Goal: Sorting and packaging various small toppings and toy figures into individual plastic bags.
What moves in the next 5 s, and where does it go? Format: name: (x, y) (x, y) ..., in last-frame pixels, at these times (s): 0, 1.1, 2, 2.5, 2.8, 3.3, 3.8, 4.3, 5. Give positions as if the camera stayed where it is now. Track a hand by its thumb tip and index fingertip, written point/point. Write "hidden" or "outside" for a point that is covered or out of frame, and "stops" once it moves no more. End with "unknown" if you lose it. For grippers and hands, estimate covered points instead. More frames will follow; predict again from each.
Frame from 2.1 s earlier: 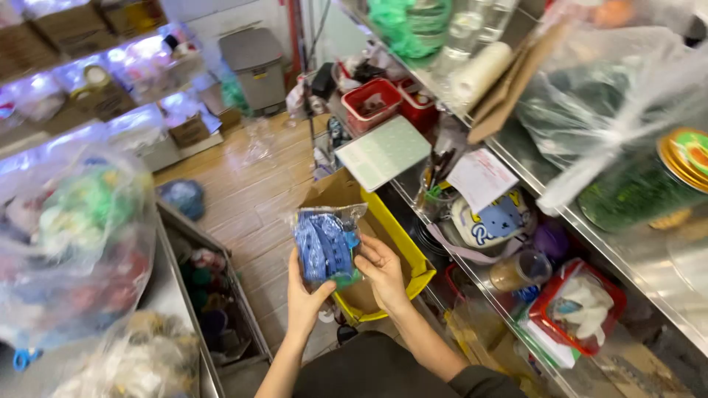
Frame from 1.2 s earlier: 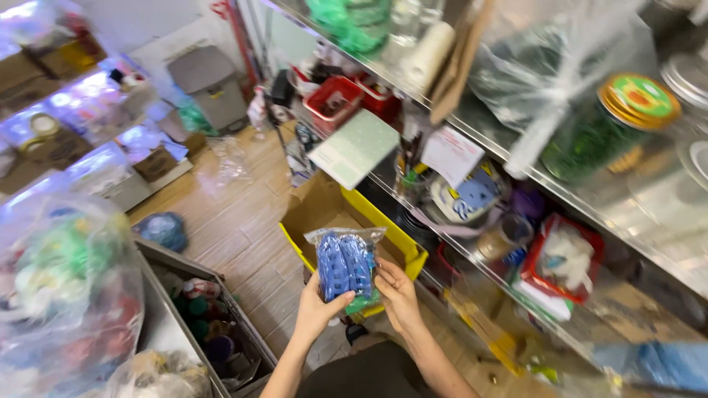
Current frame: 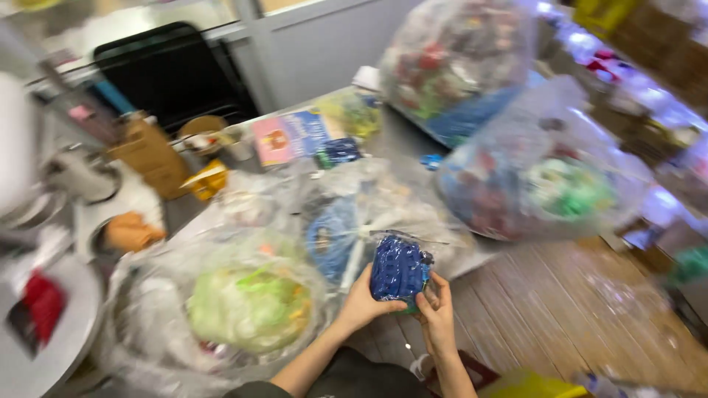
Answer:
large packet of blue and green toy pieces: (399, 270) (365, 186) outside outside outside outside outside outside outside
left hand: (404, 305)/(389, 262) (344, 212)/(346, 199) outside outside outside outside outside outside outside
right hand: (419, 293)/(429, 272) (391, 200)/(382, 196) (217, 353)/(202, 354) outside outside outside outside outside outside

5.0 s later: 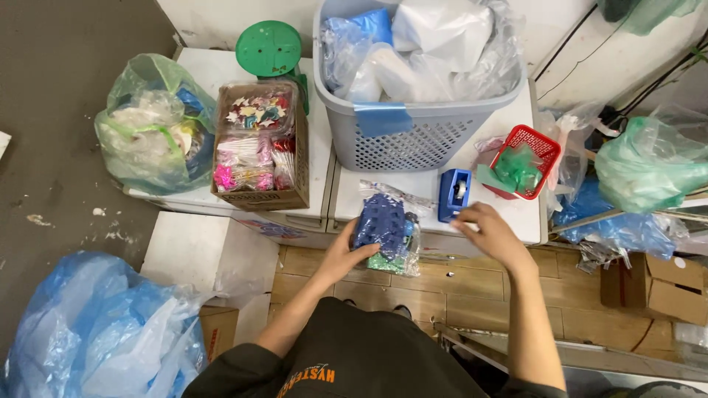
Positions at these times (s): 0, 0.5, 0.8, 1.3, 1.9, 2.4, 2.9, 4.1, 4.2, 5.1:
large packet of blue and green toy pieces: (386, 229) (403, 242) (413, 246) (431, 246) (529, 387) outside outside hidden hidden hidden
left hand: (377, 248)/(367, 217) (399, 259)/(394, 222) (400, 262)/(398, 224) (430, 280)/(414, 225) outside/(521, 358) outside outside unknown
right hand: (453, 226)/(457, 223) (407, 270)/(414, 236) (435, 232)/(456, 211) (436, 259)/(451, 235) outside/(562, 395) outside outside unknown

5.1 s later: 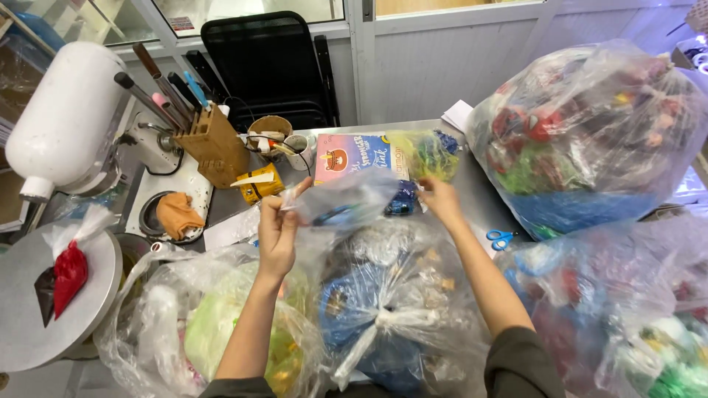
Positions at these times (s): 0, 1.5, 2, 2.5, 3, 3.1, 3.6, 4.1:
large packet of blue and green toy pieces: (345, 210) (315, 195) (348, 198) (346, 191) stops
clear plastic bag: (343, 203) (333, 185) (352, 188) (349, 181) (351, 186) stops
small packet of blue toy pieces: (403, 198) (330, 190) hidden hidden hidden hidden hidden hidden
small packet of blue toy pieces: (440, 149) (440, 149) (440, 149) (440, 149) (440, 149) (440, 149) (436, 160) (374, 156)
small yellow plastic bag: (423, 155) (423, 155) (419, 154) (431, 151) (455, 204) (447, 211) (457, 209) (457, 209)
left hand: (291, 209)/(291, 211) (288, 191)/(288, 187) (322, 202)/(324, 203) (312, 199)/(312, 203) (312, 204)/(313, 207) (313, 204)/(314, 207) (323, 212)/(320, 213) (316, 175)/(316, 175)
right hand: (419, 187)/(423, 177) (340, 198)/(334, 161) (422, 145)/(432, 136) (446, 148)/(443, 150) (460, 238)/(458, 215) (460, 215)/(464, 209) (423, 167)/(454, 167) (368, 173)/(372, 153)

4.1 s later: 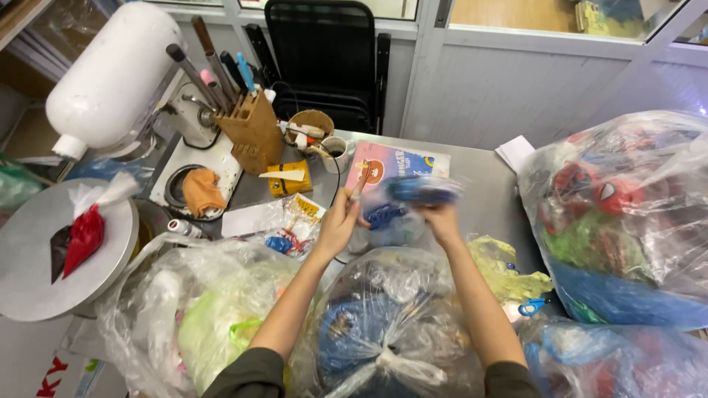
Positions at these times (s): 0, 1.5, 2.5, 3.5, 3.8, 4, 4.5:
large packet of blue and green toy pieces: (387, 219) (386, 209) (380, 202) (380, 202) (380, 202) (380, 202) hidden
clear plastic bag: (389, 219) (388, 209) (377, 201) (377, 201) (377, 201) (377, 201) hidden
small yellow plastic bag: (503, 272) (503, 272) (498, 258) (363, 296) (163, 383) outside outside
wrapped bundle of blue topper picks: hidden hidden hidden (382, 297) (202, 345) (122, 354) outside
left hand: (357, 201)/(357, 200) (356, 214)/(356, 212) (331, 232)/(321, 219) (351, 290)/(349, 244) (139, 378)/(121, 333) outside outside
right hand: (412, 206)/(422, 185) (355, 222)/(359, 220) (512, 249)/(519, 248) (379, 315)/(404, 270) (212, 346)/(214, 319) (144, 338)/(149, 331) outside

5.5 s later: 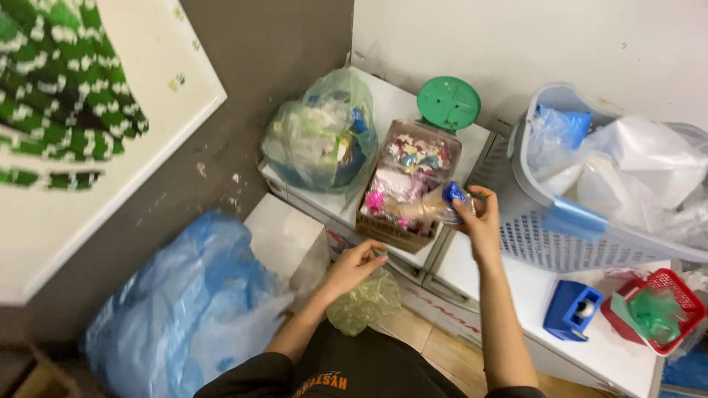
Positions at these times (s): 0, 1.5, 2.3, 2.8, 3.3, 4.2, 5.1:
small yellow plastic bag: (364, 301) (351, 224) (423, 297) (477, 283) (454, 172) (461, 79) (461, 79)
wrapped bundle of blue topper picks: (440, 203) (409, 179) (411, 177) (413, 184) (408, 187) (458, 201) outside
left hand: (385, 259)/(383, 249) (388, 173)/(379, 175) (425, 213)/(424, 208) (403, 197)/(400, 179) (404, 200)/(403, 179) (439, 217)/(451, 200) outside
right hand: (457, 202)/(470, 189) (421, 199)/(430, 182) (431, 294)/(441, 269) (490, 282)/(509, 291) (487, 190)/(494, 192) (461, 205)/(468, 196) outside

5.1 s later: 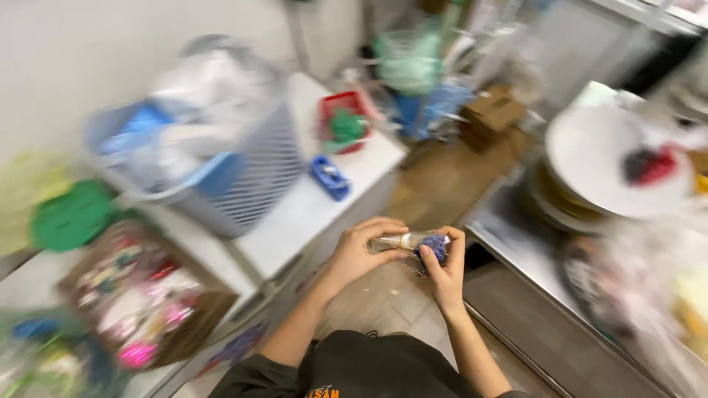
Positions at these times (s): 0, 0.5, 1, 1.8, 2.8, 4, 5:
wrapped bundle of blue topper picks: (412, 244) (672, 351) outside outside outside outside outside
left hand: (402, 257)/(402, 229) (662, 315)/(670, 320) outside outside outside outside outside
right hand: (424, 247)/(437, 233) (638, 354)/(668, 357) outside outside outside outside outside

